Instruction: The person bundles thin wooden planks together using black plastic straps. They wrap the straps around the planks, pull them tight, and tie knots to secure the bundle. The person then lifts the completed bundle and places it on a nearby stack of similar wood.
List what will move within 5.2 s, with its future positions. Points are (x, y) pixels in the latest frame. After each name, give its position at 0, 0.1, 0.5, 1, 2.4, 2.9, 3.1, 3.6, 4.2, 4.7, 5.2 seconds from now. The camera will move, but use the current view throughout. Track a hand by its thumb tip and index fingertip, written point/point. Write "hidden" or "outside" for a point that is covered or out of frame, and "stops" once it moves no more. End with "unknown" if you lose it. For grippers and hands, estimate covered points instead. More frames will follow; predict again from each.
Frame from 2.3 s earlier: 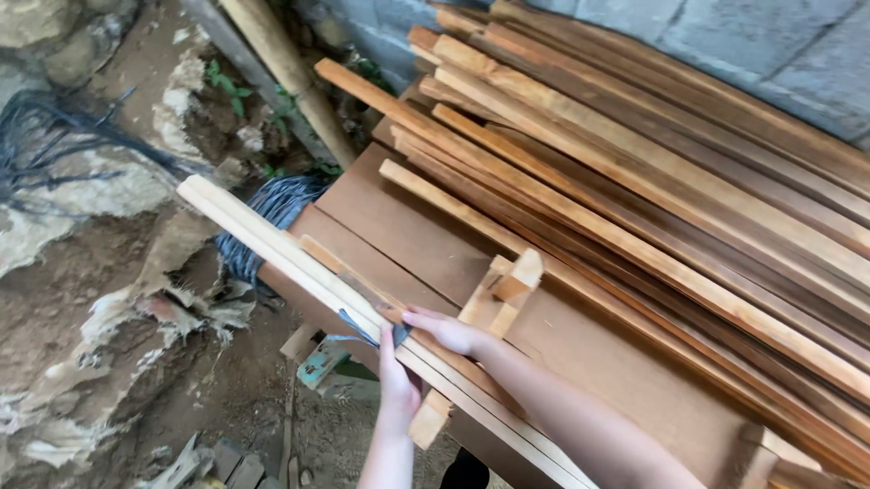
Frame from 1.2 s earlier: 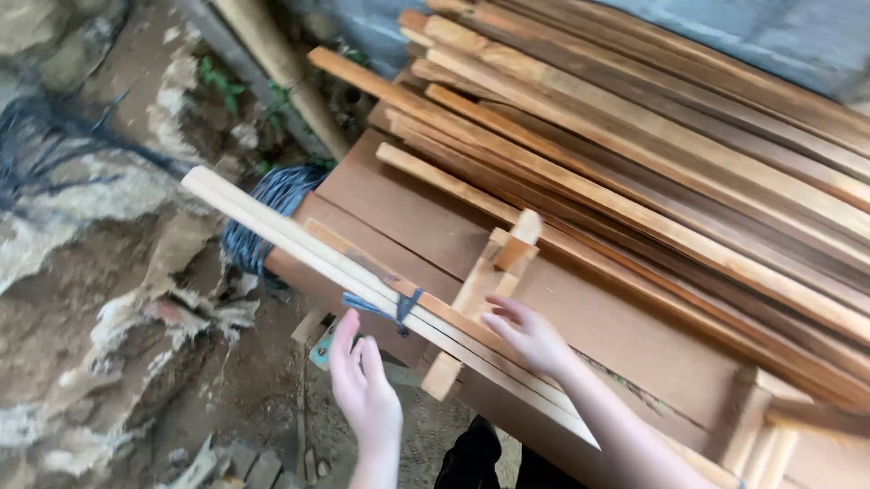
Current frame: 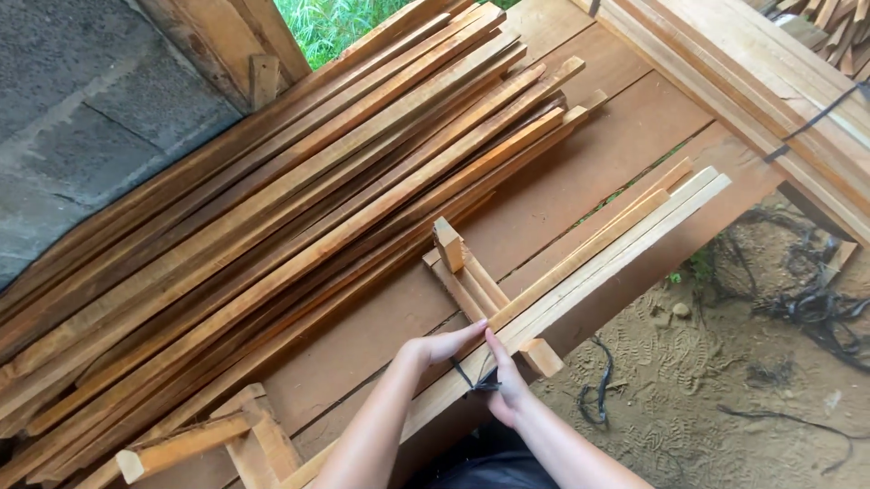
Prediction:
strapped bundle of thin wooden planks: (415, 412) (418, 412) (396, 417) (380, 420) (410, 424) (409, 440) (400, 426) (387, 424) (385, 424) (380, 419) (382, 416)
left hand: (484, 322)/(478, 331) (485, 323)/(482, 331) (449, 340)/(436, 321) (380, 467)/(344, 413) (372, 465)/(389, 483) unknown
right hand: (494, 331)/(472, 335) (495, 329)/(465, 336) (499, 359)/(475, 374) (404, 443)/(385, 386) (366, 405)/(401, 395) (359, 422)/(402, 405) (343, 412)/(389, 388) (338, 425)/(368, 382) (339, 424)/(362, 380) (397, 428)/(390, 366) (399, 428)/(397, 361)

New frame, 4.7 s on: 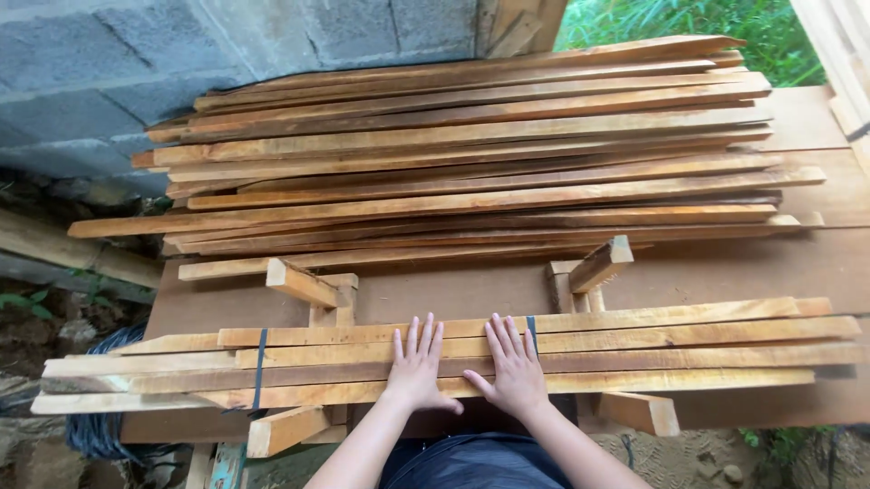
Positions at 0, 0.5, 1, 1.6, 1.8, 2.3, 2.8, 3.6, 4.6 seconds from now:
left hand: (458, 410)/(435, 321) (445, 404)/(443, 325) (448, 407)/(443, 328) (447, 408)/(446, 341) (451, 406)/(447, 341) (450, 405)/(446, 340) (480, 352)/(459, 315) (496, 337)/(465, 329) (483, 385)/(463, 320)
right hand: (466, 374)/(489, 322) (466, 375)/(496, 322) (463, 405)/(491, 327) (468, 403)/(487, 327) (469, 403)/(486, 327) (482, 386)/(491, 349) (555, 378)/(540, 394) (549, 380)/(536, 401) (510, 380)/(519, 391)

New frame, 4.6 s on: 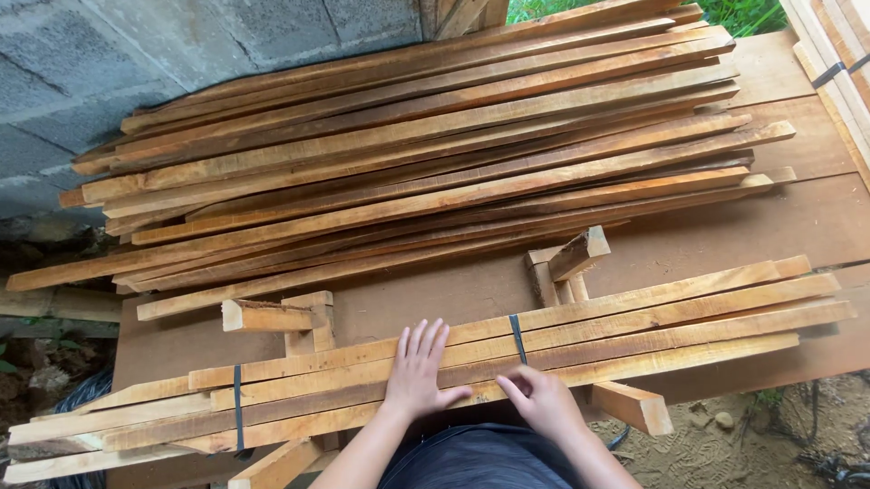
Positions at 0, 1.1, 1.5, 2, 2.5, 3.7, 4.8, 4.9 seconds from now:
strapped bundle of thin wooden planks: (424, 372) (411, 370) (417, 382) (410, 406) (414, 399) (426, 398) (444, 397) (441, 398)
left hand: (472, 392)/(445, 327) (417, 423)/(426, 407) (415, 408)/(421, 395) (440, 451)/(434, 422) (421, 427)/(409, 378) (503, 411)/(499, 359) (554, 378)/(540, 369) (547, 378)/(530, 363)
right hand: (499, 384)/(510, 391) (423, 375)/(455, 331) (439, 418)/(453, 358) (448, 431)/(455, 374) (451, 425)/(458, 374) (554, 387)/(546, 394) (582, 371)/(541, 361) (579, 377)/(540, 373)

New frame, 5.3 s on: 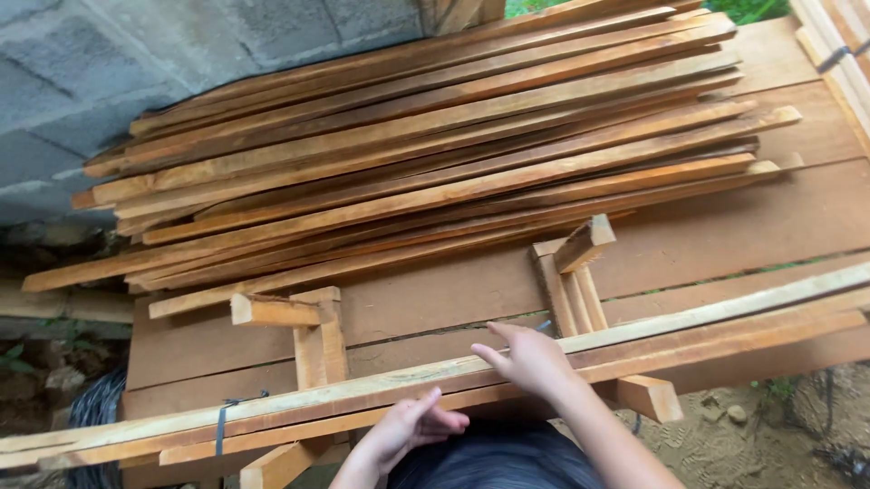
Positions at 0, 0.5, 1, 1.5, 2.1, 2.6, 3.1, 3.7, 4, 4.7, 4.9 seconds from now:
strapped bundle of thin wooden planks: (442, 387) (431, 392) (422, 398) (410, 369) (412, 372) (430, 373) (432, 370) (430, 378) (422, 381) stops
left hand: (437, 395)/(455, 424) (400, 391)/(429, 394) (412, 402)/(433, 401) (393, 395)/(411, 385) (403, 401)/(419, 408) (463, 332)/(443, 322) (466, 333)/(429, 353) (457, 420)/(431, 351) (448, 423)/(428, 356) (452, 422)/(429, 358) (427, 405)/(416, 385)
right hand: (477, 355)/(495, 341) (427, 365)/(454, 369) (423, 366)/(453, 374) (407, 354)/(440, 328) (412, 348)/(446, 334) (556, 386)/(546, 406) (576, 355)/(549, 356) (507, 347)/(513, 341) (475, 312)/(493, 317) (461, 333)/(495, 331) (464, 343)/(490, 328)

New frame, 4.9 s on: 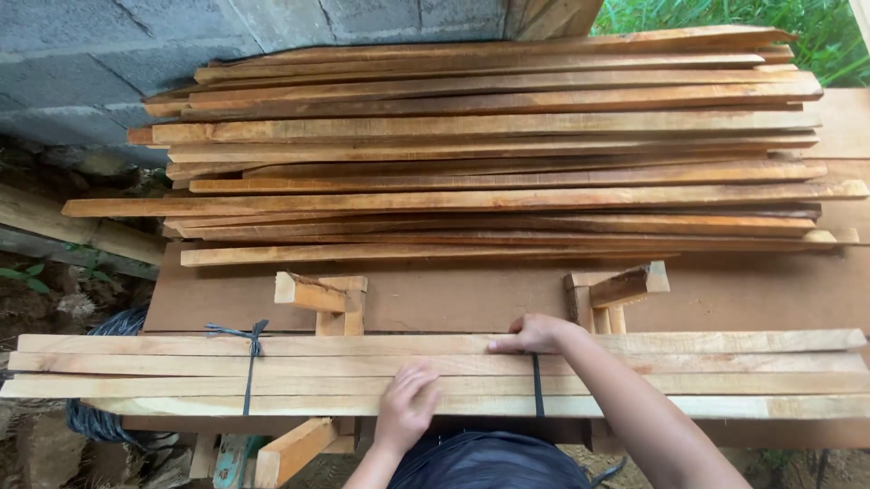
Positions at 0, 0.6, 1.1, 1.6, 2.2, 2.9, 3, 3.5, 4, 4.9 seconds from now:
strapped bundle of thin wooden planks: (435, 375) (426, 377) (422, 377) (435, 366) outside outside outside outside outside outside
left hand: (441, 400)/(432, 378) (336, 391)/(352, 389) (334, 396)/(354, 385) (324, 396)/(343, 367) outside/(424, 455) outside outside outside outside outside
right hand: (489, 347)/(512, 337) (495, 356)/(510, 336) (492, 363)/(506, 336) (522, 359)/(532, 307) outside outside outside outside outside outside

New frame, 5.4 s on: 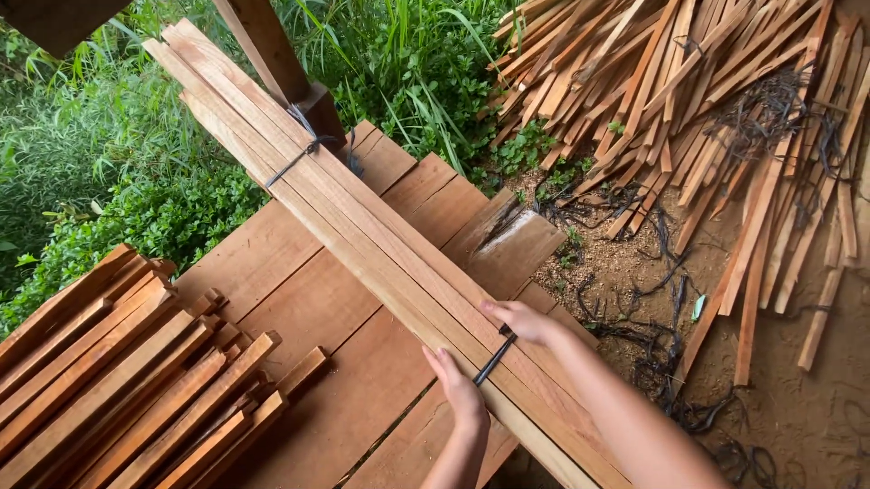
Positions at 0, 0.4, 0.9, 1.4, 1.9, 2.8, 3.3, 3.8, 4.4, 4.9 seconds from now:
strapped bundle of thin wooden planks: (411, 278) (406, 278) (423, 288) (484, 326) (507, 353) (512, 360) (487, 330) (436, 299) (435, 295) (425, 299)
left hand: (439, 352)/(426, 345) (434, 352)/(422, 344) (469, 399)/(463, 379) outside/(576, 473) outside/(600, 488) outside outside/(555, 484) (408, 331)/(419, 322) (409, 294)/(407, 292) (417, 303)/(380, 298)
right hand: (483, 308)/(481, 308) (481, 303)/(496, 296) (564, 371)/(567, 338) (667, 487)/(651, 432) (672, 478)/(655, 439) outside/(675, 455) (678, 459)/(656, 424) (483, 315)/(492, 289) (464, 277)/(455, 283) (455, 302)/(472, 265)

